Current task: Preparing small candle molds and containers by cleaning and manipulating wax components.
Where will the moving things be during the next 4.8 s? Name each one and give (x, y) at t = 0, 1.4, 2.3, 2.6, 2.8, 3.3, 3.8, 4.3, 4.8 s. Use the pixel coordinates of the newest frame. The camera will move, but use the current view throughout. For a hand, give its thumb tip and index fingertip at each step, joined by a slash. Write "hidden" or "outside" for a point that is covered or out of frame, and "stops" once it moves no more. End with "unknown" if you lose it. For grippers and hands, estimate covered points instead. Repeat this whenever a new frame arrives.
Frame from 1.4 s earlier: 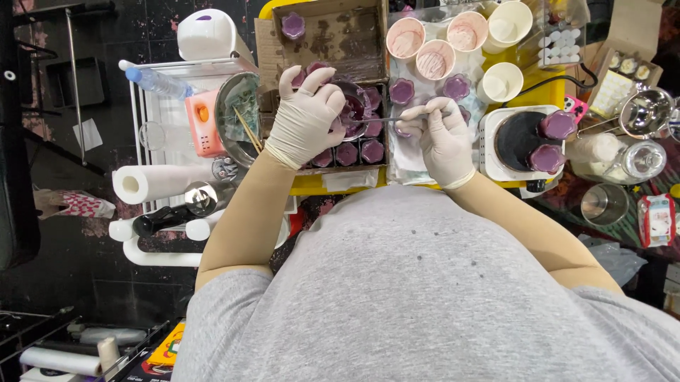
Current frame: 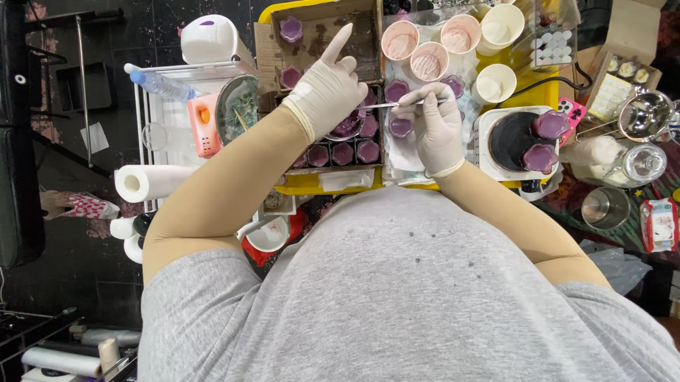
thin metal spoon: (382, 105) (372, 111) (375, 126) (368, 120) (382, 111) (380, 97) stops
left hand: (345, 94)/(339, 93) (324, 101)/(331, 100) (321, 102)/(331, 98) (326, 100)/(329, 103) (327, 100)/(331, 101) (320, 106)/(330, 110) (320, 104)/(323, 109) (317, 99)/(320, 105) (319, 107)/(320, 93)
right hand: (431, 95)/(423, 94) (410, 111)/(403, 110) (402, 119)/(395, 117) (408, 117)/(402, 114) (420, 104)/(408, 102) (419, 82)/(406, 81) (419, 81)/(407, 81) (423, 82)/(410, 83) (420, 88)/(407, 88)

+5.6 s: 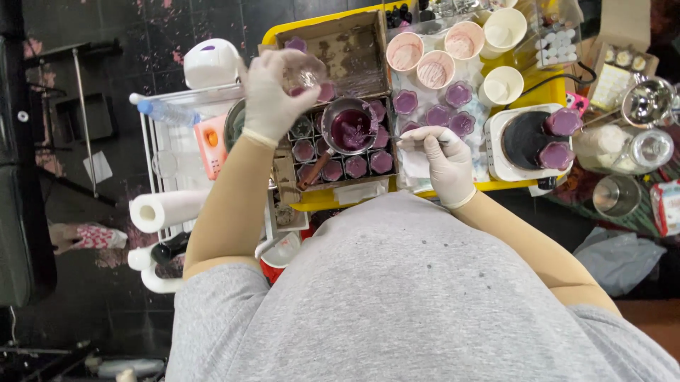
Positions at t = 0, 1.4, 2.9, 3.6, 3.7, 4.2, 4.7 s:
small clear glass cup: (303, 76) (311, 47) (278, 53) (275, 56) (274, 56) (271, 59) (270, 63)
thin metal spoon: (402, 139) (398, 137) (326, 52) (329, 35) (322, 38) (321, 34) (310, 51)
left hand: (317, 90)/(305, 62) (323, 55)/(302, 35) (295, 56)/(271, 41) (295, 60)/(271, 46) (295, 60)/(271, 46) (293, 63)/(268, 49) (293, 65)/(267, 51)
right hand: (427, 139)/(414, 135) (434, 142)/(417, 137) (342, 53)/(344, 61) (345, 24)/(345, 34) (337, 26)/(336, 34) (338, 18)/(337, 29) (325, 39)/(326, 50)

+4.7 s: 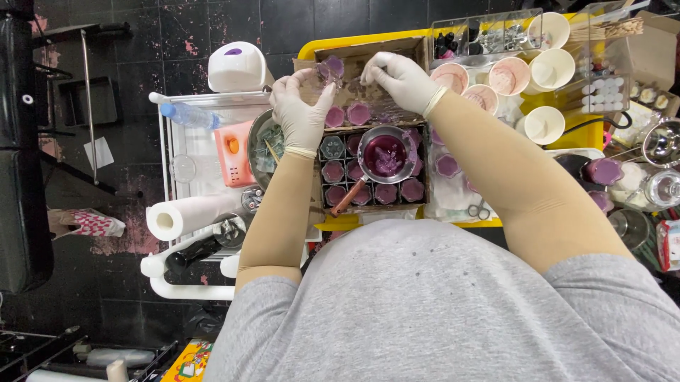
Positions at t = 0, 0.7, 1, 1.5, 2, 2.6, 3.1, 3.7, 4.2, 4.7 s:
small clear glass cup: (313, 85) (313, 86) (311, 87) (313, 88) (313, 90) (312, 89) (320, 85) (324, 87) (326, 84) (331, 78)
thin metal spoon: (354, 79) (370, 68) (351, 71) (356, 70) (359, 71) (378, 67) (386, 75) (384, 73) (383, 82) (380, 83)
left hand: (335, 90)/(311, 74) (331, 91)/(307, 77) (330, 91)/(307, 76) (330, 94)/(306, 79) (332, 95)/(308, 80) (331, 94)/(308, 79) (339, 92)/(317, 76) (343, 93)/(320, 76) (345, 91)/(322, 74) (347, 89)/(325, 71)
right hand: (371, 69)/(369, 79) (387, 53)/(386, 63) (368, 58)/(367, 69) (373, 54)/(372, 66) (373, 53)/(371, 64) (392, 46)/(391, 59) (399, 57)/(396, 68) (399, 57)/(397, 68) (401, 69)/(398, 79) (398, 72)/(395, 82)

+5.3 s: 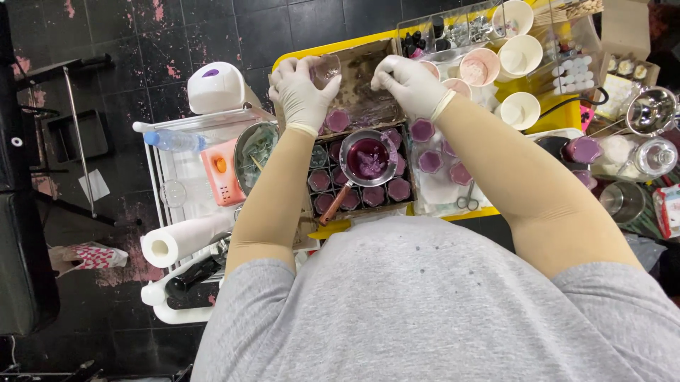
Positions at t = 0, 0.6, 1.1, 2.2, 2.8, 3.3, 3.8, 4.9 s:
small clear glass cup: (323, 72) (326, 75) (326, 72) (326, 71) (342, 77) stops
thin metal spoon: (365, 83) (384, 78) (385, 71) (375, 54) (377, 59) (391, 70) (404, 84) (403, 90)
left hand: (339, 82)/(316, 62) (341, 83)/(320, 65) (338, 85)/(315, 66) (338, 88)/(308, 67) (343, 112)/(318, 109) (350, 168)/(334, 170) (366, 176)/(350, 176) (363, 178)/(347, 178)
right hand: (380, 74)/(379, 80) (393, 68)/(393, 77) (396, 61)/(395, 71) (384, 41)/(383, 49) (387, 46)/(386, 55) (403, 62)/(402, 69) (414, 79)/(410, 83) (415, 81)/(411, 86)

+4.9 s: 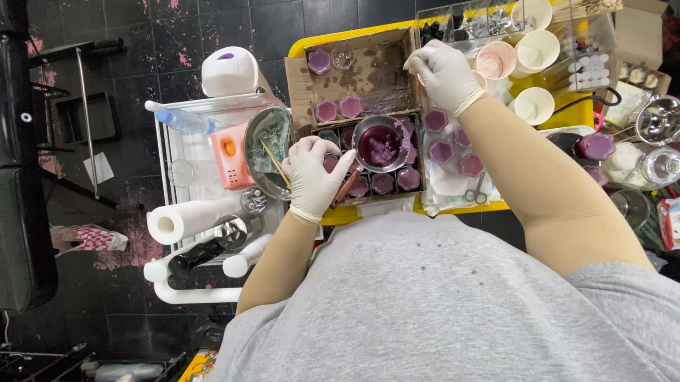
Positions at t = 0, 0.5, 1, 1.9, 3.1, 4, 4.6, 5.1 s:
thin metal spoon: (401, 70) (395, 88) hidden hidden hidden hidden hidden hidden
small steel saucepan with wooden handle: (380, 143) (380, 143) (380, 143) (380, 143) (380, 143) (380, 143) (380, 143) (359, 137)
left hand: (355, 158)/(339, 158) (354, 159)/(340, 156) (351, 158)/(338, 158) (349, 157)/(336, 158) (342, 158)/(330, 160) (341, 159)/(329, 159) (350, 169)/(328, 157) (345, 182)/(332, 182)
right hand: (413, 61)/(409, 66) (406, 84)/(402, 86) (403, 65)/(397, 56) (360, 60)/(353, 53) (356, 66)/(349, 59) (381, 48)/(372, 44) (347, 62)/(339, 59) (362, 59)/(353, 54)

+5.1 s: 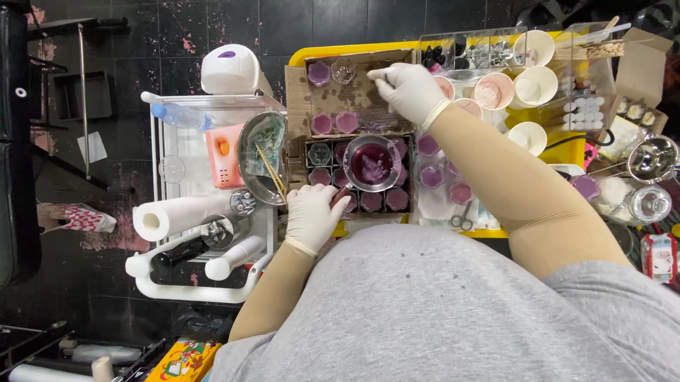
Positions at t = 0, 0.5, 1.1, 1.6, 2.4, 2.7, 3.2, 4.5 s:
thin metal spoon: hidden hidden hidden (377, 75) (389, 65) (395, 64) (367, 80) (402, 85)
small steel saucepan with wooden handle: (372, 163) (316, 143) (332, 154) (322, 149) (325, 153) (320, 152) (324, 155) (371, 165)
left hand: (348, 199)/(335, 197) (301, 190)/(289, 191) (312, 197)/(307, 196) (302, 194)/(292, 192) (304, 197)/(297, 194) (301, 194)/(293, 194) (306, 199)/(299, 198) (342, 200)/(332, 198)
right hand: (377, 82)/(368, 75) (380, 82)/(371, 77) (379, 82)/(368, 77) (365, 72)/(362, 79) (380, 56)/(374, 64) (387, 56)/(380, 66) (362, 87)/(365, 94) (414, 58)/(407, 66)

